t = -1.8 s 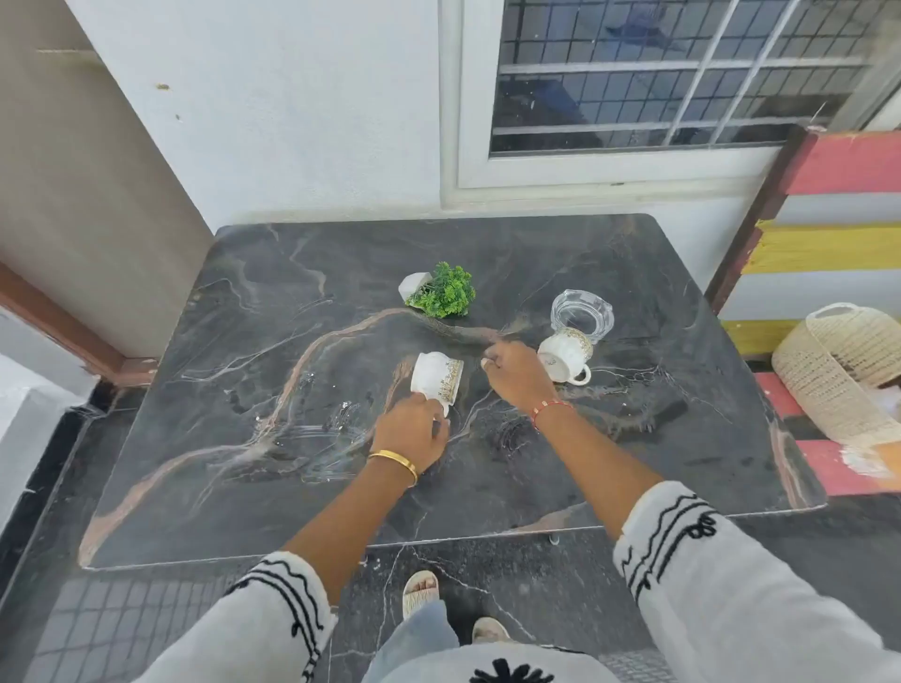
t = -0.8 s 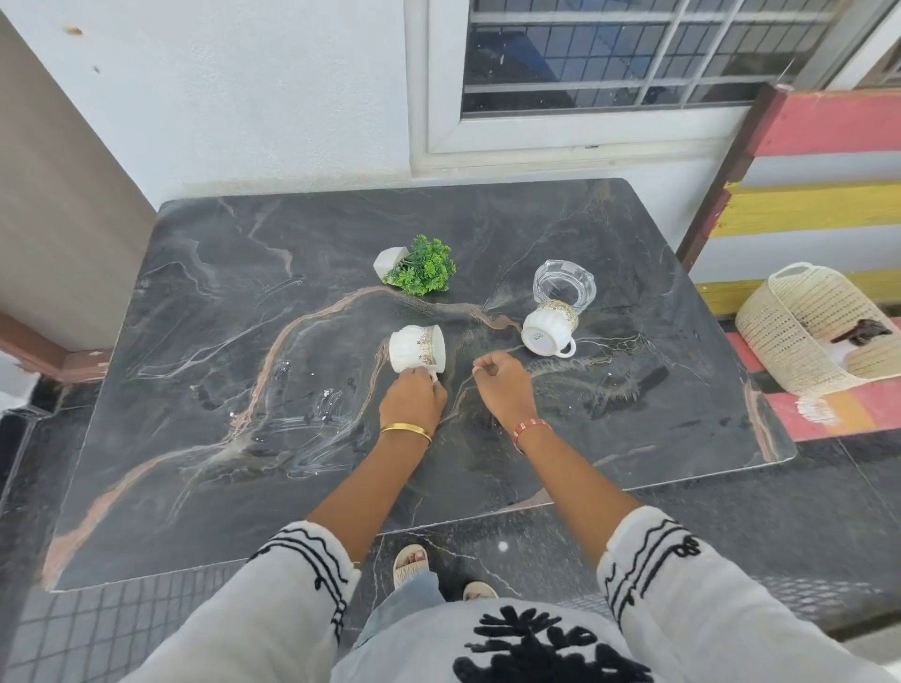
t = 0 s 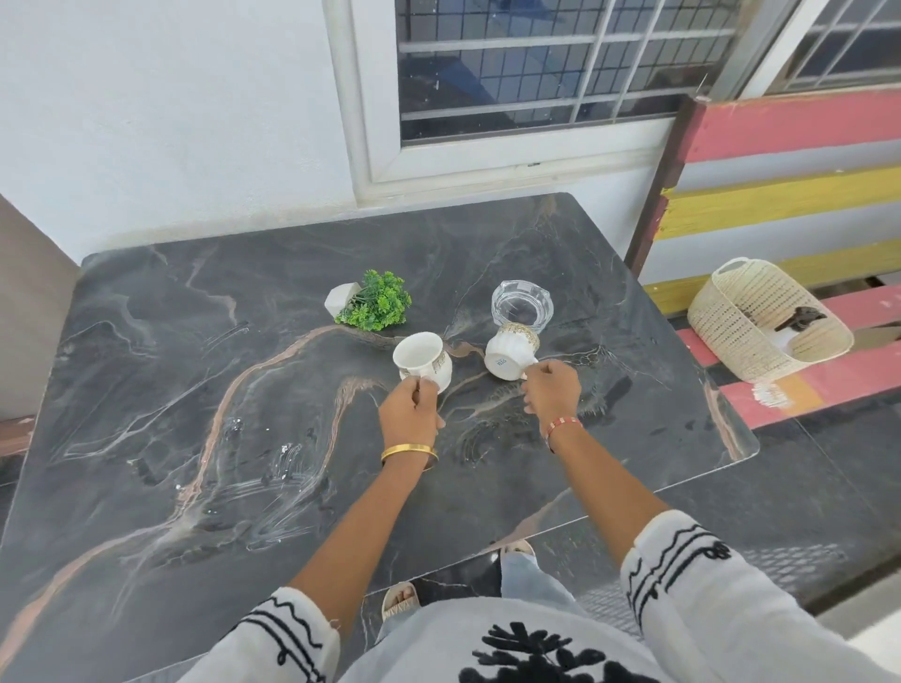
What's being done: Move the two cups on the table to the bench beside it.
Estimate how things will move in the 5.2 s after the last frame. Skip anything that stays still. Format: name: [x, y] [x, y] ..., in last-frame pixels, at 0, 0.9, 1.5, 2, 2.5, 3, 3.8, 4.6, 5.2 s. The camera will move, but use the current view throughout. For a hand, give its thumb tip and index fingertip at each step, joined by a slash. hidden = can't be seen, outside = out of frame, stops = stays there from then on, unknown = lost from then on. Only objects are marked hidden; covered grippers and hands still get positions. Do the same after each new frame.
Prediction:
white cup with gold pattern: [422, 360] [459, 369] [463, 374] [461, 374] [464, 372] [558, 344] [868, 336] outside [874, 272]
white cup with gold pattern: [511, 351] [501, 356] [503, 362] [506, 372] [508, 371] [604, 340] [898, 348] outside [894, 276]
left hand: [424, 383]/[431, 403] [460, 395]/[472, 416] [465, 401]/[475, 416] [465, 403]/[473, 418] [463, 394]/[489, 412] [547, 369]/[569, 395] [838, 356]/[867, 382] [897, 289]/outside [862, 288]/[886, 291]
right hand: [533, 376]/[527, 379] [531, 361]/[544, 360] [541, 355]/[539, 357] [541, 364]/[537, 361] [532, 369]/[535, 375] [633, 347]/[631, 355] outside outside [889, 291]/outside

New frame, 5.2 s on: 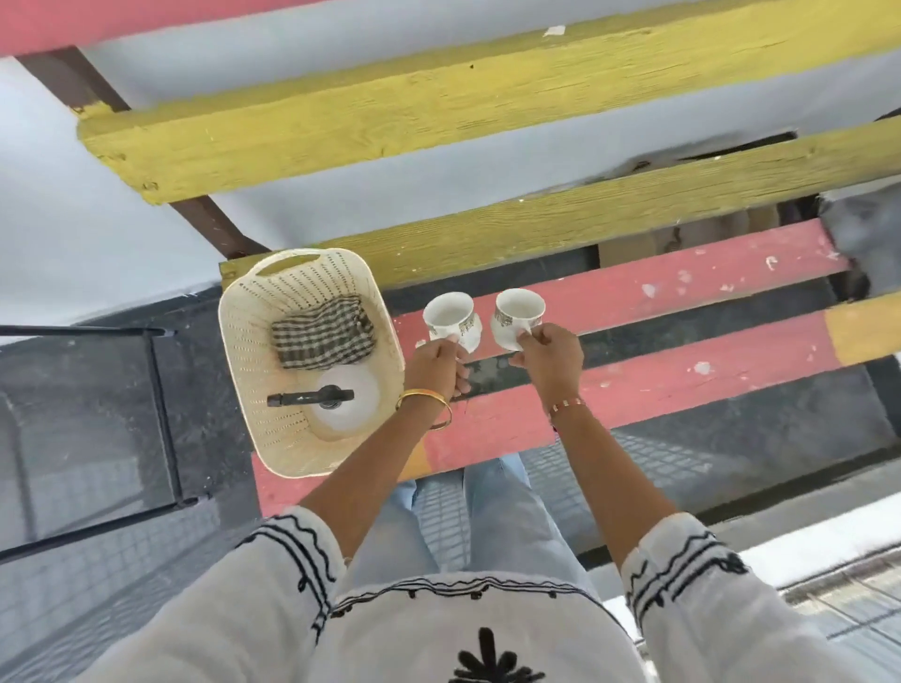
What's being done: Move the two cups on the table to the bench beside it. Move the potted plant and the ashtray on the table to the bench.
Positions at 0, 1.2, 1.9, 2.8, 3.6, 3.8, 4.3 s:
white cup with gold pattern: [452, 321] [447, 329] [415, 428] hidden hidden hidden hidden
white cup with gold pattern: [518, 317] [503, 321] [489, 408] hidden hidden hidden hidden
left hand: [448, 339]/[465, 359] [462, 365]/[454, 353] [285, 428]/[296, 386] outside outside outside outside
right hand: [521, 334]/[529, 351] [516, 345]/[515, 343] [385, 372]/[387, 374] outside outside outside outside

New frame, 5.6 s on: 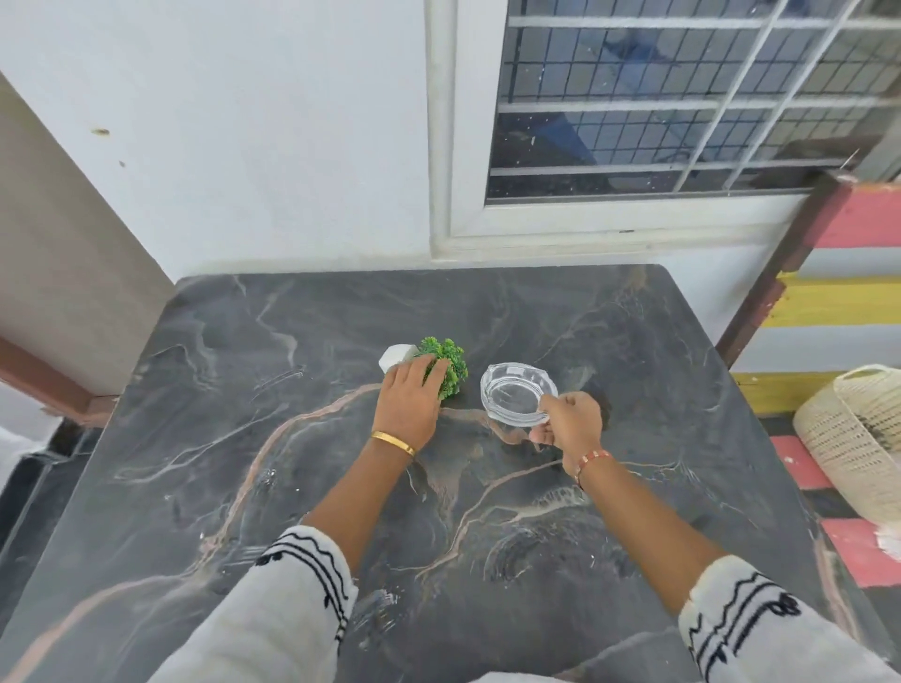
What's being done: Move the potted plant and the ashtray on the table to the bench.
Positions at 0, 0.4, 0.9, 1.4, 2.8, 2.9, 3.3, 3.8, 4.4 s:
small green plant in white pot: [429, 365] [433, 367] [446, 391] [474, 399] [798, 484] [855, 504] outside outside outside
clear glass ashtray: [517, 393] [528, 403] [519, 393] [539, 405] [892, 524] outside outside outside outside
left hand: [427, 425]/[438, 378] [426, 398]/[435, 383] [418, 380]/[414, 381] [499, 434]/[430, 373] [875, 517]/[836, 493] outside/[898, 513] outside outside outside
right hand: [541, 405]/[551, 403] [549, 418]/[554, 414] [543, 407]/[552, 402] [561, 421]/[571, 417] outside outside outside outside outside

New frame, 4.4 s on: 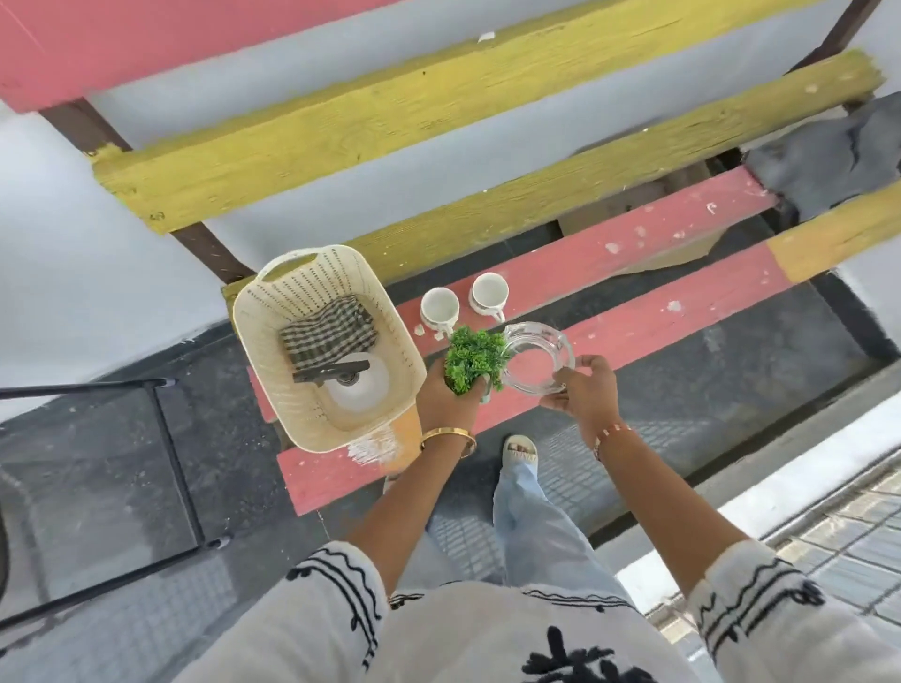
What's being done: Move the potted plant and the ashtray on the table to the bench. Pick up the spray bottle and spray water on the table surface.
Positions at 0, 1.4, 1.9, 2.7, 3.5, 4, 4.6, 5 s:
small green plant in white pot: [474, 360] [489, 392] [507, 376] [507, 376] hidden hidden hidden hidden
clear glass ashtray: [535, 356] [525, 381] [531, 376] [531, 376] hidden hidden hidden hidden
white spray bottle with black trigger: [352, 382] [352, 382] [352, 382] [345, 387] outside outside outside outside
left hand: [487, 378]/[465, 360] [498, 422]/[457, 386] [405, 460]/[395, 435] [283, 424]/[273, 405] outside outside outside outside
right hand: [559, 376]/[570, 361] [550, 384]/[540, 365] [437, 417]/[423, 382] [335, 377]/[342, 380] outside unknown

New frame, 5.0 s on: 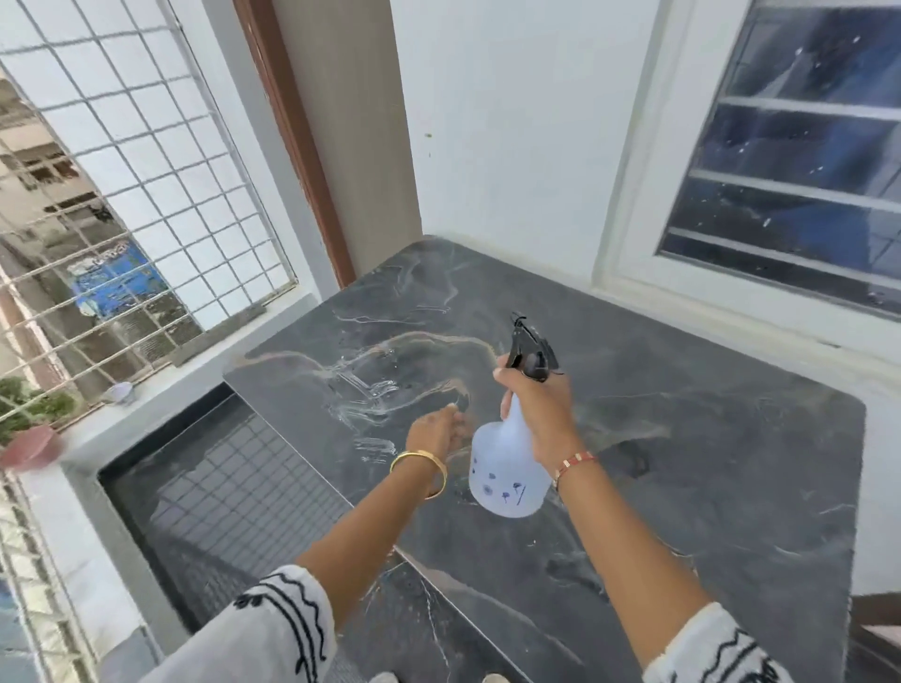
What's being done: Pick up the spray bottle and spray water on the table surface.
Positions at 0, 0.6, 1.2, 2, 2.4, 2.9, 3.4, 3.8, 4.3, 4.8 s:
white spray bottle with black trigger: [511, 451] [452, 418] [450, 385] [450, 397] [505, 437] [515, 445] [601, 517] [652, 564] [660, 561] [538, 499]
left hand: [454, 407]/[469, 423] [413, 341]/[413, 329] [403, 320]/[407, 308] [418, 323]/[424, 311] [466, 340]/[474, 330] [491, 348]/[500, 340] [545, 389]/[557, 378] [594, 432]/[604, 420] [625, 458]/[634, 442] [488, 409]/[491, 395]
right hand: [498, 375]/[501, 368] [436, 347]/[433, 347] [434, 302]/[431, 317] [429, 324]/[434, 329] [504, 361]/[503, 364] [530, 364]/[532, 374] [626, 427]/[632, 438] [690, 467]/[695, 482] [682, 474]/[692, 485] [514, 423]/[523, 414]

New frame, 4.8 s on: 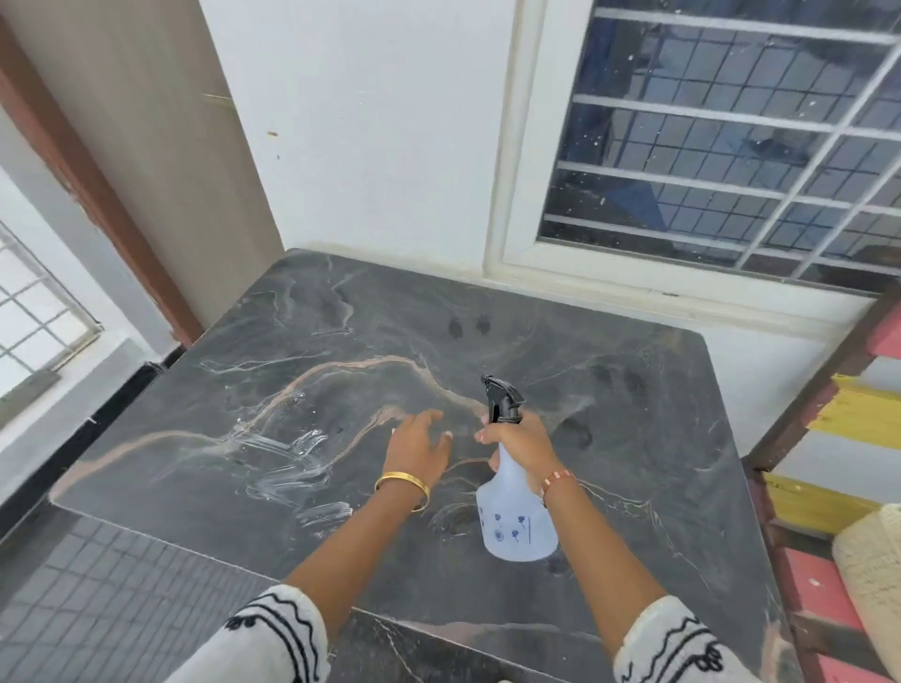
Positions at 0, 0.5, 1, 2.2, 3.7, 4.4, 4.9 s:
white spray bottle with black trigger: [512, 504] [332, 532] [332, 536] [506, 603] outside outside outside
left hand: [446, 434]/[440, 416] [231, 469]/[228, 451] [214, 470]/[212, 453] [414, 462]/[414, 443] [616, 554]/[618, 528] [568, 572]/[574, 543] [392, 507]/[394, 488]
right hand: [479, 441]/[485, 429] [279, 455]/[297, 463] [285, 470]/[289, 469] [469, 480]/[483, 503] [677, 625]/[705, 650] [616, 636]/[625, 649] [443, 574]/[458, 579]

